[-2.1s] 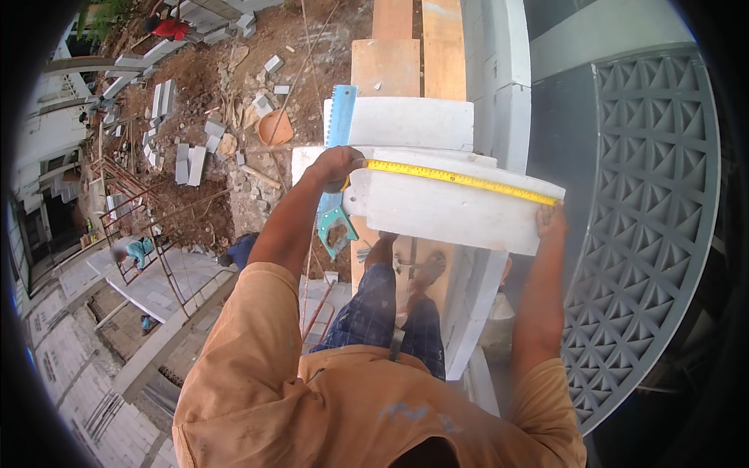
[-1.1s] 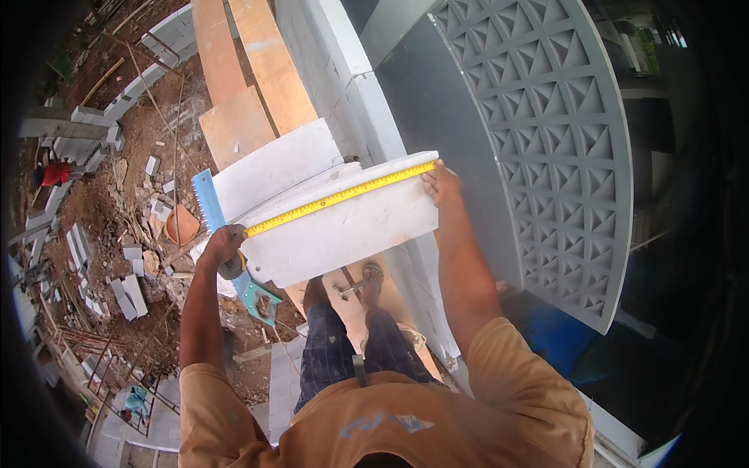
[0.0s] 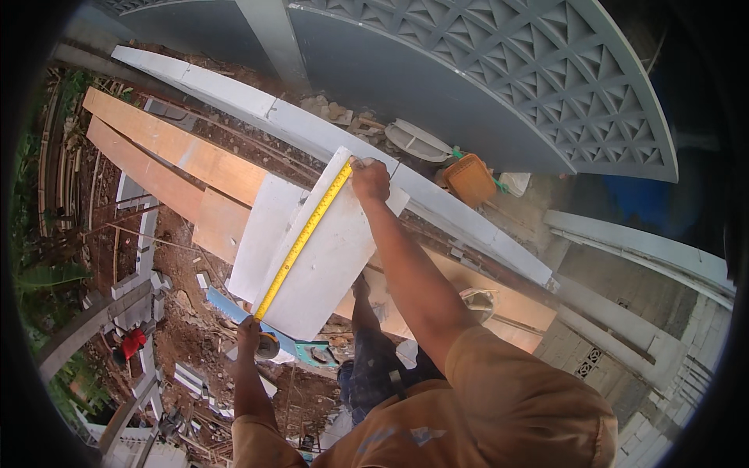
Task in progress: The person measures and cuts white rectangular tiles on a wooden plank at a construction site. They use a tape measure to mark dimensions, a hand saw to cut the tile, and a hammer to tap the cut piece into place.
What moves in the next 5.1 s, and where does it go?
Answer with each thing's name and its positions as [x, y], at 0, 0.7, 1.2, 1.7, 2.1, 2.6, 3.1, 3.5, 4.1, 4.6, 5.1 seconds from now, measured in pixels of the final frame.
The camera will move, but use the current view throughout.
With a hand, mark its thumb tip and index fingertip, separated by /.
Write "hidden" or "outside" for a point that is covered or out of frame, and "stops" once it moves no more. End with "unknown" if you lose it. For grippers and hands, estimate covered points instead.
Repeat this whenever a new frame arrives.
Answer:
yellow tape measure: [266, 345] [261, 350] [268, 347] [276, 356] [325, 393] [314, 408] [296, 357] [284, 335] [275, 333] hidden hidden
blue hand saw with teal handle: [279, 339] [279, 339] [279, 339] [279, 339] [279, 339] [270, 328] [249, 313] [341, 200] [432, 190] [388, 198] [395, 205]
left hand: [256, 319]/[257, 327] [261, 319]/[264, 322] [265, 316]/[267, 313] [281, 331]/[275, 319] [328, 372]/[310, 341] [290, 396]/[279, 387] [286, 340]/[273, 339] [264, 327]/[255, 330] [307, 210]/[297, 209] [296, 231]/[286, 231] [304, 225]/[284, 227]
right hand: [350, 160]/[354, 167] [355, 154]/[360, 163] [369, 145]/[374, 149] [371, 151]/[376, 156] [344, 289]/[347, 286] [324, 355]/[330, 344] [339, 350]/[340, 335] [459, 281]/[464, 264] [446, 233]/[460, 221] [431, 251]/[430, 230] [449, 253]/[454, 241]

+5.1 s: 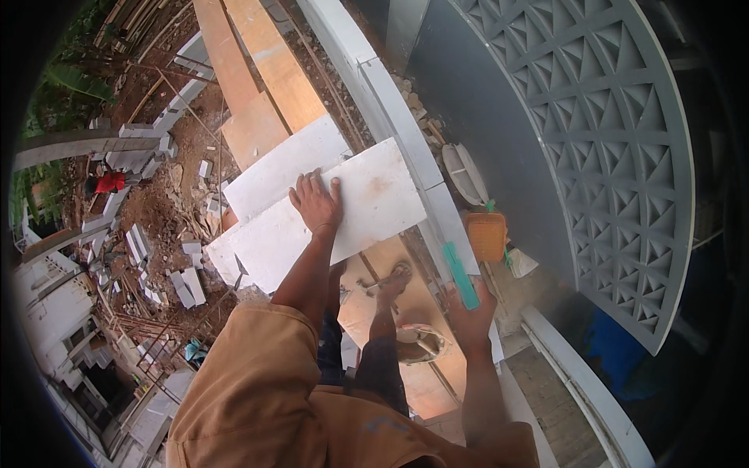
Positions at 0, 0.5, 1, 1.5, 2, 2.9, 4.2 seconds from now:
blue hand saw with teal handle: [432, 216] [422, 184] [426, 167] [433, 155] [520, 206] [425, 129] [324, 57]
left hand: [333, 180]/[313, 170] [336, 181]/[315, 172] [336, 182]/[313, 172] [338, 183]/[314, 173] [335, 182]/[311, 173] [329, 195]/[307, 182] [338, 198]/[315, 182]
right hand: [448, 288]/[458, 280] [435, 258]/[446, 254] [432, 245]/[446, 236] [428, 243]/[442, 228] [498, 327]/[510, 321] [468, 296]/[485, 264] [422, 200]/[439, 178]

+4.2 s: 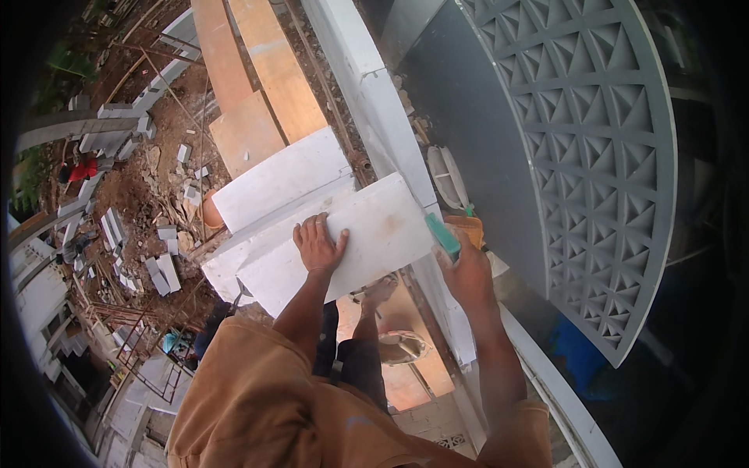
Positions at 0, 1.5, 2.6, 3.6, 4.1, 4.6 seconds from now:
blue hand saw with teal handle: [413, 195] [438, 235] [434, 230] [445, 262] [456, 283] [460, 292]
right hand: [440, 264]/[455, 242] [467, 300]/[478, 276] [459, 300]/[473, 272] [468, 335]/[479, 308] [471, 351]/[484, 325] [480, 369]/[492, 346]

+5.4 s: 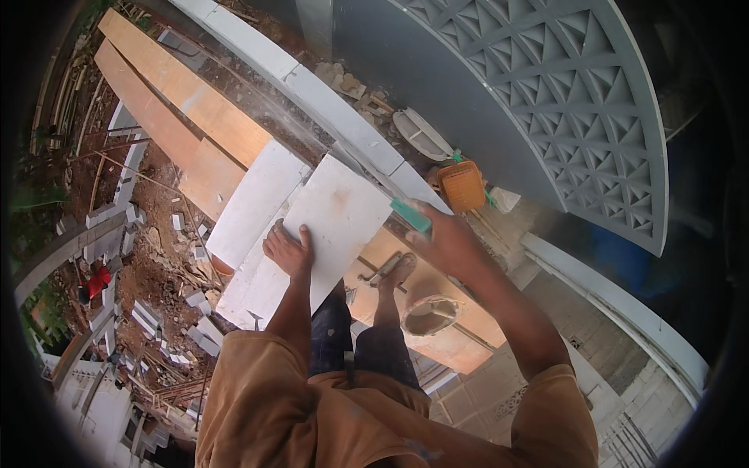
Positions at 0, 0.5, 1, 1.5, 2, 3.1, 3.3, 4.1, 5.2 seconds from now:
blue hand saw with teal handle: [363, 181] [356, 161] [355, 158] [358, 151] [374, 167] [381, 183] [392, 186] [390, 171] [400, 187]
right hand: [423, 244]/[424, 212] [410, 220]/[408, 189] [402, 214]/[398, 185] [402, 193]/[397, 166] [411, 214]/[409, 187] [438, 232]/[428, 206] [443, 227]/[435, 201] [453, 222]/[445, 194] [465, 239]/[463, 213]

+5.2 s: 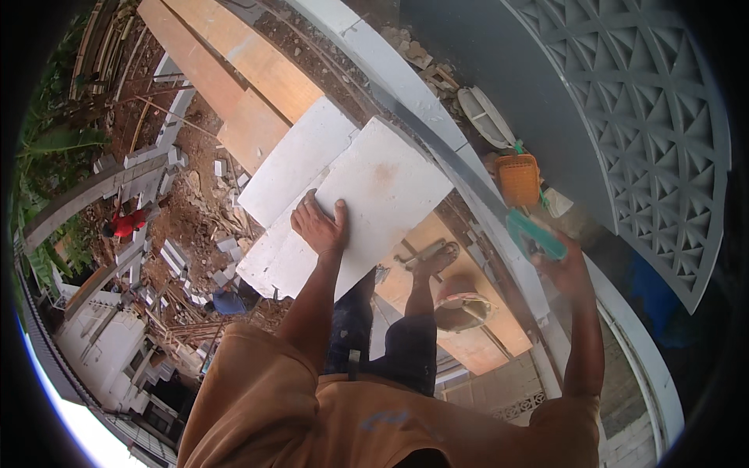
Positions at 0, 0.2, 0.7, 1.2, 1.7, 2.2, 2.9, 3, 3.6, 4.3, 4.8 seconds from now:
blue hand saw with teal handle: [466, 175] [462, 178] [428, 149] [413, 135] [420, 132] [444, 149] [457, 177] [439, 156] [437, 154] [415, 134] [405, 126]
right hand: [529, 256]/[532, 223] [528, 265]/[531, 230] [495, 228]/[496, 191] [462, 185]/[458, 156] [464, 195]/[462, 161] [493, 230]/[489, 193] [509, 236]/[503, 202] [487, 215]/[478, 183] [492, 219]/[484, 186] [467, 191]/[462, 162] [467, 184]/[468, 156]

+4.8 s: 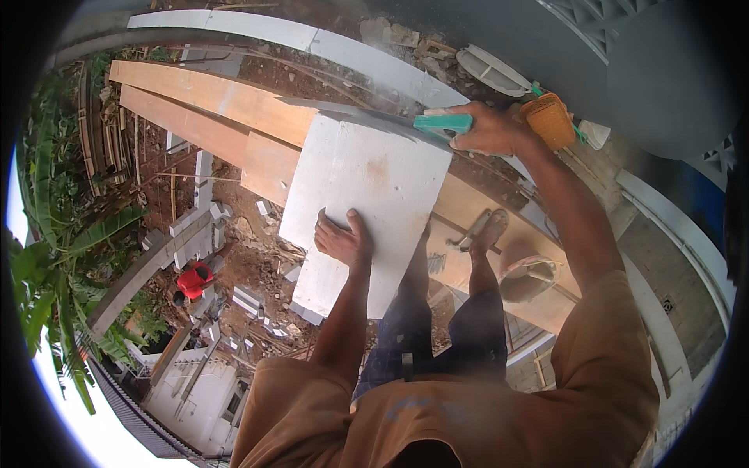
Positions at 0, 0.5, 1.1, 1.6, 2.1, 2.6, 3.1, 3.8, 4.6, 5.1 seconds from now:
blue hand saw with teal handle: [380, 118] [404, 125] [430, 134] [438, 137] [412, 133] [388, 121] [392, 117] [416, 129] [419, 134] [390, 122]
right hand: [465, 150]/[458, 119] [496, 162]/[482, 134] [510, 170]/[492, 136] [548, 185]/[530, 145] [514, 175]/[488, 135] [484, 162]/[459, 126] [477, 150]/[447, 122] [512, 165]/[491, 131] [525, 179]/[506, 142] [505, 172]/[480, 131]

